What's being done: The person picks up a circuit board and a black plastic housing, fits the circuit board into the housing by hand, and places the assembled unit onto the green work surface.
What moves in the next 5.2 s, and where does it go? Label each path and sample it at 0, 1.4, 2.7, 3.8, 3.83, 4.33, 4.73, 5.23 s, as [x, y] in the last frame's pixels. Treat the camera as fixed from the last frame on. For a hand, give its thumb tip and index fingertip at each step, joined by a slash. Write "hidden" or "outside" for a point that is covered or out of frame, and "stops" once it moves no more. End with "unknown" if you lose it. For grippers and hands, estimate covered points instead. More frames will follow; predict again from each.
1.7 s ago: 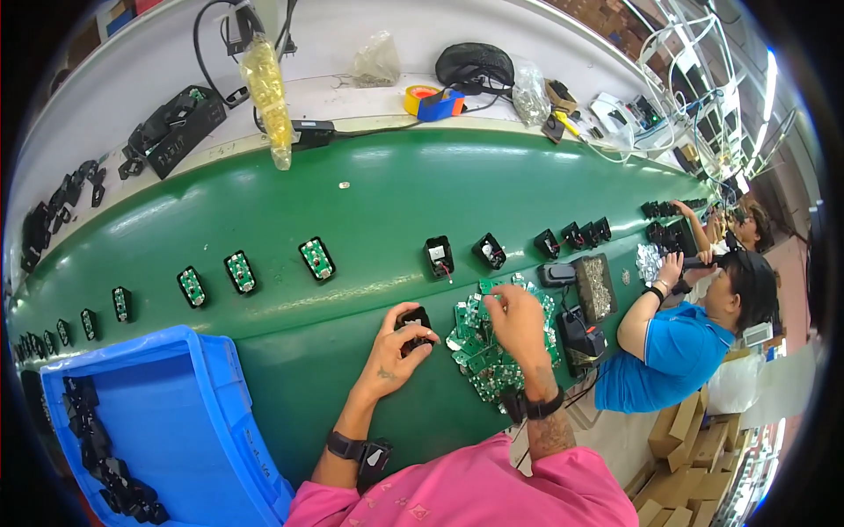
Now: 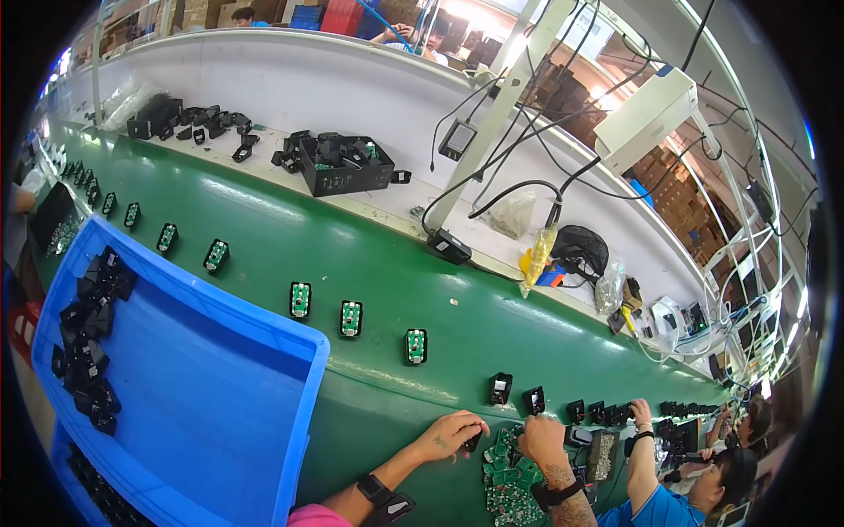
black plastic housing: [471, 439] [481, 438] [495, 430] [503, 424] [502, 424] [505, 428] [503, 430] [492, 405]
green circuit board: [518, 433] [489, 433] [490, 434] [499, 432] [499, 432] [500, 435] [500, 434] [492, 414]
left hand: [478, 428]/[486, 431] [486, 448]/[494, 422] [492, 442]/[505, 419] [496, 437]/[511, 412] [496, 438]/[511, 412] [497, 442]/[514, 417] [492, 437]/[512, 416] [488, 420]/[497, 392]
right hand: [527, 435]/[533, 429] [497, 442]/[500, 427] [502, 438]/[498, 433] [508, 439]/[508, 442] [508, 439]/[507, 442] [512, 443]/[509, 446] [504, 438]/[504, 444] [506, 421]/[509, 423]

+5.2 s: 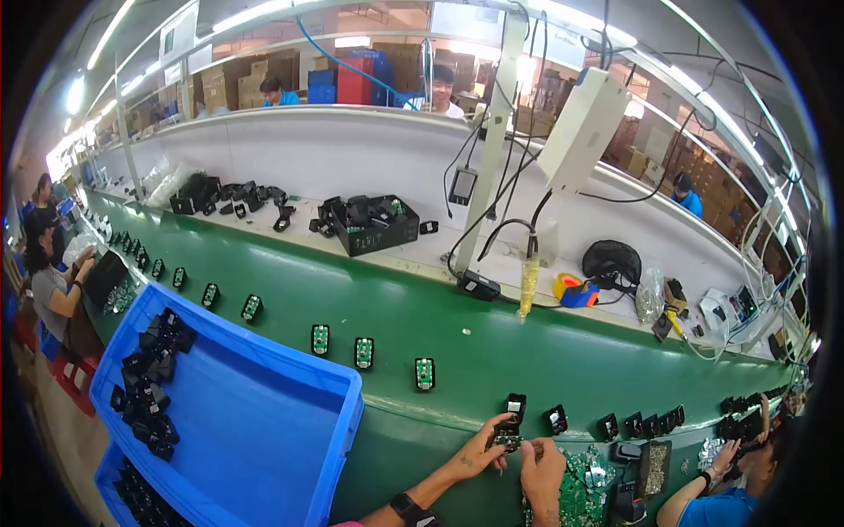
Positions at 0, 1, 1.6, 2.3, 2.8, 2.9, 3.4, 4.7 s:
black plastic housing: [506, 432] [512, 447] [511, 443] [514, 430] [504, 436] [505, 434] [491, 424] [470, 381]
green circuit board: [508, 441] [506, 453] [509, 448] [514, 432] [504, 437] [505, 435] [491, 424] [470, 380]
left hand: [503, 448]/[512, 420] [508, 454]/[519, 431] [497, 450]/[510, 421] [503, 436]/[509, 420] [498, 435]/[502, 422] [498, 432]/[502, 419] [490, 421]/[490, 409] [454, 403]/[450, 396]
right hand: [524, 448]/[529, 451] [512, 445]/[517, 457] [516, 448]/[515, 455] [515, 439]/[518, 443] [508, 437]/[511, 422] [509, 434]/[511, 419] [500, 422]/[502, 408] [464, 398]/[485, 390]

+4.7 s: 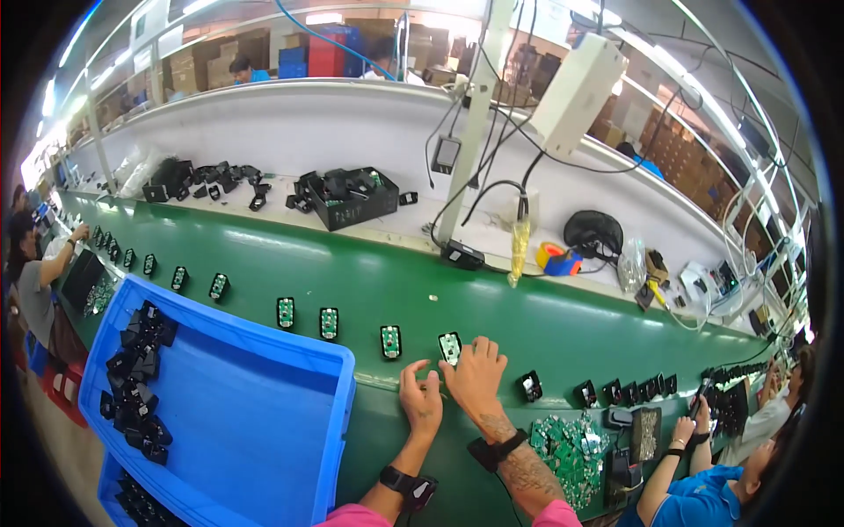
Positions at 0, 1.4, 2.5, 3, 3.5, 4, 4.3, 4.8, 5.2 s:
black plastic housing: hidden [490, 397] [496, 402] [488, 398] [518, 402] [511, 408] [512, 410] [506, 405] [502, 406]
green circuit board: hidden [577, 424] [510, 429] [522, 426] [545, 415] [522, 418] [518, 418] [508, 414] [503, 412]
left hand: [435, 373]/[430, 366] [496, 411]/[493, 379] [506, 416]/[502, 386] [501, 409]/[497, 383] [525, 413]/[526, 392] [517, 416]/[517, 393] [515, 422]/[520, 399] [505, 418]/[512, 394] [504, 417]/[509, 395]
right hand: [445, 367]/[466, 358] [572, 430]/[589, 414] [518, 424]/[518, 412] [530, 417]/[527, 409] [555, 417]/[554, 405] [526, 422]/[534, 411] [525, 422]/[531, 411] [517, 418]/[526, 410] [510, 419]/[505, 413]

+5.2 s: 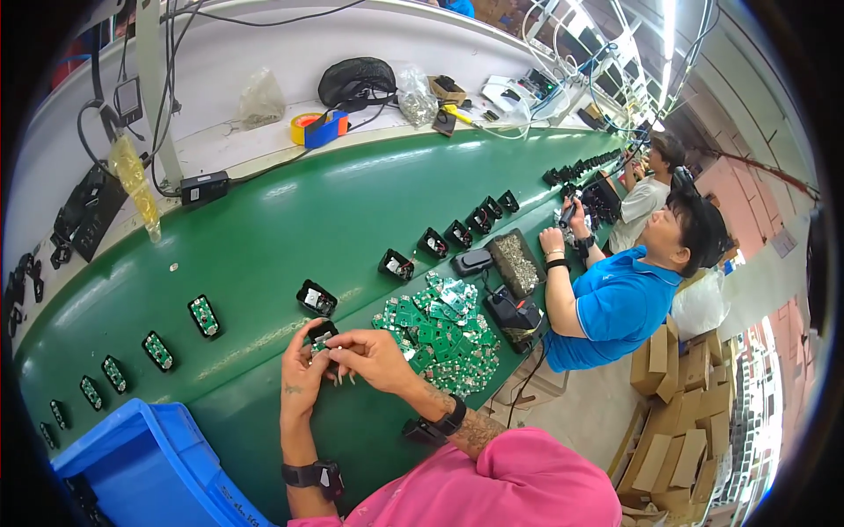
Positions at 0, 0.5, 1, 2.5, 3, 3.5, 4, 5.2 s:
black plastic housing: [320, 336] [322, 330] [329, 335] [340, 331] [338, 331] [351, 334] [346, 334] [336, 329]
green circuit board: [324, 345] [329, 339] [336, 344] [345, 339] [347, 337] [358, 354] [347, 343] [336, 330]
left hand: [329, 350]/[320, 320] [337, 340]/[325, 309] [342, 348]/[331, 311] [344, 346]/[334, 311] [350, 354]/[328, 312] [351, 349]/[343, 317] [343, 343]/[335, 309] [333, 325]/[328, 308]
right hand: [334, 352]/[327, 346] [355, 335]/[352, 336] [356, 346]/[359, 348] [360, 342]/[366, 339] [356, 335]/[354, 338] [357, 337]/[364, 345] [361, 341]/[367, 347] [350, 323]/[346, 310]

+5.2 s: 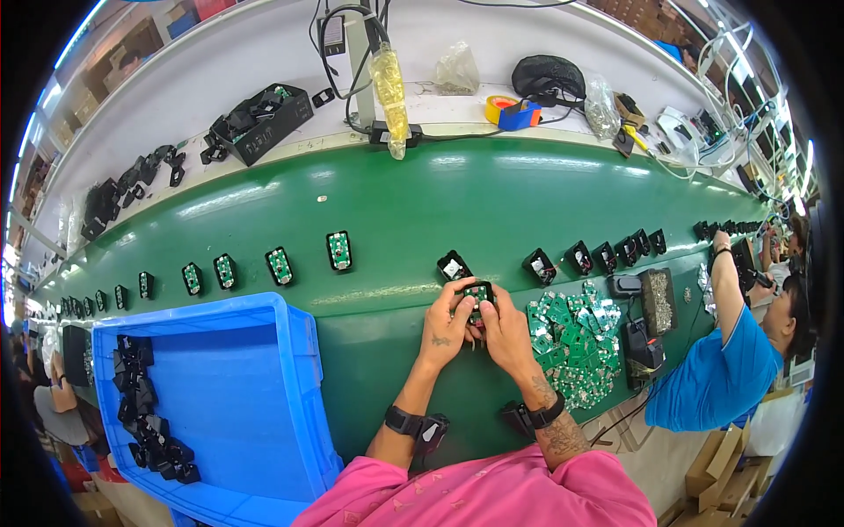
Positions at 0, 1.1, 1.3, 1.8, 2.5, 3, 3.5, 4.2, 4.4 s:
black plastic housing: [476, 300] [482, 311] [476, 309] [446, 302] [384, 258] [389, 251] stops
green circuit board: [476, 302] [482, 311] [476, 309] [446, 302] [383, 257] [389, 250] stops
black plastic housing: [455, 269] [455, 269] [455, 269] [455, 269] [448, 267] [442, 266] [467, 306] [493, 316] [492, 315]
green circuit board: hidden hidden hidden hidden hidden hidden hidden [565, 311] [525, 317]
left hand: [471, 298]/[472, 281] [484, 302]/[484, 288] [480, 299]/[478, 283] [454, 287]/[448, 271] [383, 286]/[381, 286] [421, 285]/[407, 270] [480, 320]/[479, 299] [501, 323]/[503, 320] [500, 323]/[502, 317]
right hand: [488, 302]/[488, 289] [498, 304]/[495, 281] [494, 299]/[490, 279] [464, 293]/[463, 267] [406, 278]/[397, 232] [436, 285]/[456, 257] [484, 312]/[495, 316] [582, 304]/[578, 302] [547, 314]/[538, 315]

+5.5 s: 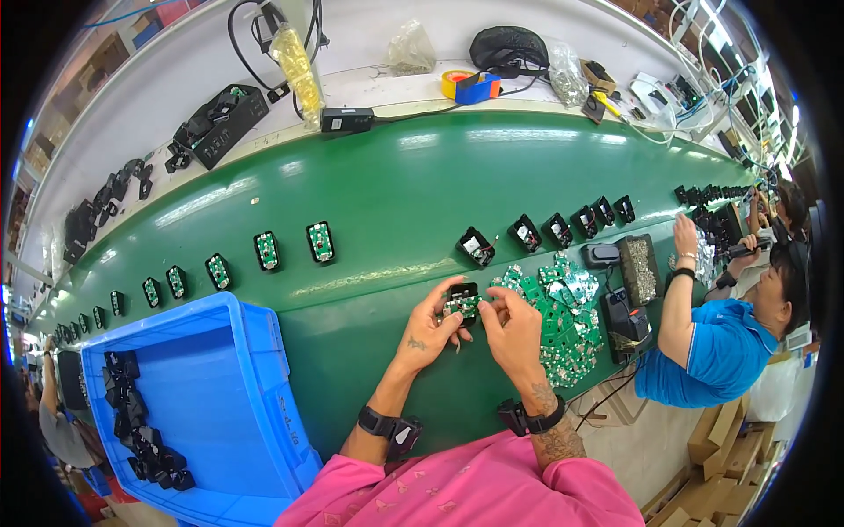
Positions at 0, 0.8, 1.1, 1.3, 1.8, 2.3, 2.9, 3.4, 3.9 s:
black plastic housing: [462, 299] [463, 295] [462, 295] [466, 300] [468, 303] [471, 307] [457, 293] [481, 323] [506, 325]
green circuit board: [462, 307] [464, 305] [463, 305] [465, 311] [465, 315] [464, 321] [457, 304] [487, 331] [517, 330]
left hand: [462, 316]/[460, 278] [464, 312]/[462, 275] [460, 315]/[461, 275] [461, 319]/[466, 279] [465, 323]/[472, 280] [466, 328]/[475, 286] [457, 313]/[452, 274] [489, 347]/[486, 305] [503, 338]/[513, 305]
right hand: [485, 304]/[486, 298] [480, 311]/[479, 309] [479, 313]/[481, 310] [482, 317]/[480, 319] [485, 321]/[486, 321] [486, 326]/[485, 329] [479, 305]/[486, 306] [501, 327]/[503, 329] [530, 314]/[531, 327]

